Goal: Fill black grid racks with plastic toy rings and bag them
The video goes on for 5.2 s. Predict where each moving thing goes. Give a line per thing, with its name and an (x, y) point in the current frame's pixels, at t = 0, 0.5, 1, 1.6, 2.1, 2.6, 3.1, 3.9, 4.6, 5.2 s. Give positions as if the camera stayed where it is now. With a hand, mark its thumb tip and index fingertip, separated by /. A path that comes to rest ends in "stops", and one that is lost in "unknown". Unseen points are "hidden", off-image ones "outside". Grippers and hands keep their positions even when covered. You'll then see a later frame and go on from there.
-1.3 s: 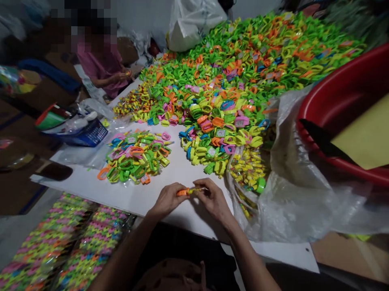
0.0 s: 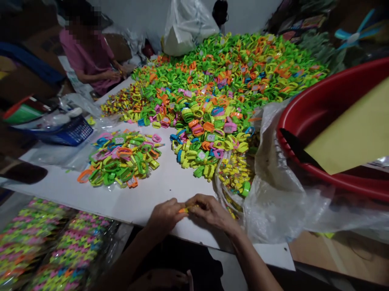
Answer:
yellow toy ring: hidden hidden (180, 191) (189, 200) (191, 203) hidden hidden hidden hidden hidden
yellow toy ring: hidden hidden hidden hidden hidden hidden (182, 189) (177, 196) (150, 203) (151, 203)
small yellow toy insert: hidden hidden hidden hidden hidden hidden (204, 182) (195, 190) (160, 196) (163, 195)
left hand: (182, 211)/(182, 209) (186, 163)/(187, 161) (184, 192)/(186, 191) (195, 202)/(194, 200) (183, 201)/(182, 201) (189, 155)/(190, 157) (175, 186)/(185, 183) (182, 198)/(182, 194) (155, 203)/(156, 199) (154, 204)/(156, 199)
right hand: (192, 208)/(188, 206) (210, 189)/(205, 188) (198, 194)/(196, 193) (199, 199)/(195, 197) (196, 203)/(193, 201) (203, 160)/(203, 160) (206, 184)/(206, 184) (198, 184)/(197, 184) (163, 200)/(166, 198) (163, 198)/(162, 196)

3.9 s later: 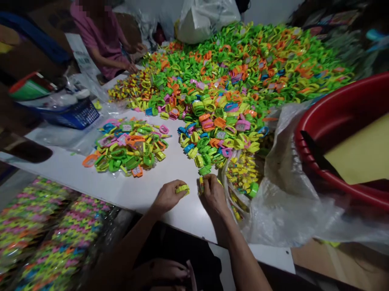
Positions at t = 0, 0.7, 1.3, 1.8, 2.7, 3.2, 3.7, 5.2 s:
yellow toy ring: (182, 188) (155, 193) (156, 193) (172, 198) hidden hidden hidden hidden
small yellow toy insert: (201, 184) (165, 187) (169, 186) (181, 195) hidden hidden hidden hidden
yellow toy ring: hidden hidden hidden hidden hidden (182, 186) (185, 192) (192, 211)
left hand: (188, 191)/(188, 187) (160, 193)/(161, 189) (160, 194)/(161, 189) (178, 200)/(178, 198) (197, 151)/(199, 149) (188, 187)/(188, 184) (191, 195)/(194, 192) (195, 216)/(191, 213)
right hand: (205, 179)/(203, 178) (168, 191)/(171, 190) (169, 190)/(167, 187) (182, 196)/(180, 195) (204, 189)/(197, 186) (203, 190)/(202, 187) (204, 197)/(199, 192) (198, 212)/(194, 214)

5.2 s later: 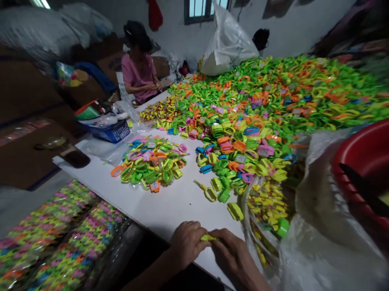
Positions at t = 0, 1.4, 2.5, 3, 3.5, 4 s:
yellow toy ring: (208, 238) (163, 188) stops
blue toy ring: hidden (227, 154) (224, 221) (211, 241) (209, 236) (215, 235)
left hand: (212, 245)/(207, 239) (184, 176)/(190, 179) (212, 208)/(208, 219) (213, 231)/(208, 232) (211, 231)/(209, 237) (209, 223)/(212, 232)
right hand: (216, 241)/(210, 242) (231, 159)/(229, 157) (249, 228)/(241, 217) (219, 242)/(225, 252) (214, 238)/(217, 243) (221, 240)/(219, 237)

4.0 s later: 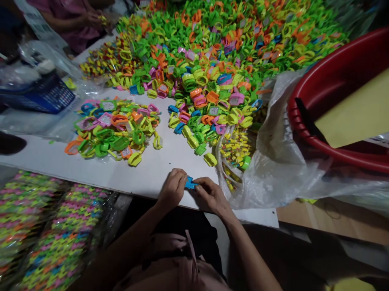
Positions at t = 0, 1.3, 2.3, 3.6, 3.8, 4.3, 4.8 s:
blue toy ring: (190, 184) (187, 187) (188, 190) (189, 197) (189, 197) (187, 190) (190, 195)
left hand: (184, 176)/(187, 183) (192, 191)/(193, 191) (193, 198)/(192, 196) (192, 206)/(193, 203) (193, 207)/(192, 204) (190, 196)/(190, 195) (193, 204)/(194, 201)
right hand: (195, 186)/(193, 185) (194, 189)/(193, 189) (194, 193)/(194, 193) (195, 200)/(199, 202) (195, 201)/(199, 204) (194, 192)/(197, 195) (196, 197)/(201, 199)

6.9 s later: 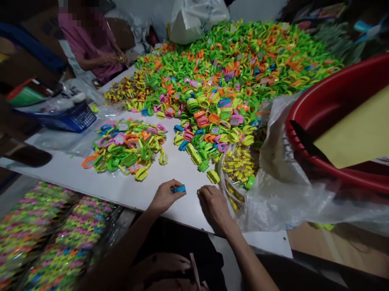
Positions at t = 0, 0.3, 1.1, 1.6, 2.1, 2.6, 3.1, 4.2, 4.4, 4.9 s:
blue toy ring: (179, 189) (186, 194) (197, 206) (131, 145) stops
small yellow toy insert: (199, 192) (197, 193) (204, 205) hidden hidden hidden hidden hidden hidden hidden
yellow toy ring: hidden hidden hidden hidden (181, 147) (189, 179) (194, 190) hidden hidden hidden
small yellow toy insert: hidden hidden hidden hidden (209, 162) (201, 176) (201, 187) hidden hidden hidden
blue toy ring: (183, 145) (183, 145) (183, 145) (183, 145) (183, 145) (183, 145) (183, 145) (185, 156) (189, 168) (194, 177)
small yellow toy insert: hidden hidden hidden hidden hidden hidden hidden (212, 157) (200, 165) hidden
left hand: (184, 192)/(183, 188) (193, 196)/(193, 192) (200, 207)/(200, 203) (182, 144)/(185, 139) (184, 151)/(185, 143) (194, 181)/(194, 177) (199, 192)/(198, 190) (188, 159)/(188, 155) (193, 170)/(193, 167) (199, 181)/(202, 179)
right hand: (202, 192)/(198, 192) (199, 194)/(193, 191) (200, 204)/(199, 209) (229, 168)/(222, 167) (210, 166)/(207, 163) (200, 178)/(198, 174) (204, 188)/(200, 187) (217, 159)/(216, 157) (201, 167)/(201, 167) (205, 179)/(202, 179)

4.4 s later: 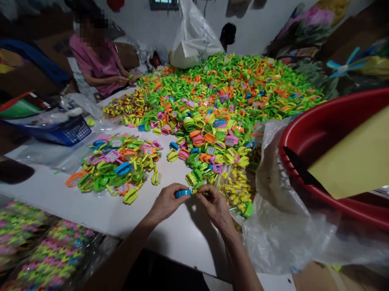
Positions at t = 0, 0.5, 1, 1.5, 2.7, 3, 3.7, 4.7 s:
blue toy ring: (183, 193) (189, 207) (193, 222) (113, 173) hidden hidden hidden hidden
yellow toy ring: hidden (170, 157) (170, 157) (170, 157) (186, 210) (183, 213) (181, 225) hidden
small yellow toy insert: hidden hidden hidden hidden (196, 211) (197, 220) (192, 221) hidden
left hand: (188, 196)/(188, 192) (194, 210)/(197, 207) (199, 224)/(199, 217) (155, 159)/(153, 158) (186, 212)/(185, 206) (179, 212)/(178, 200) (186, 229)/(187, 225) (178, 171)/(184, 168)
right hand: (196, 193)/(196, 193) (200, 209)/(196, 209) (202, 220)/(200, 224) (219, 188)/(216, 181) (198, 212)/(196, 209) (200, 222)/(197, 220) (195, 223)/(192, 222) (223, 186)/(219, 182)

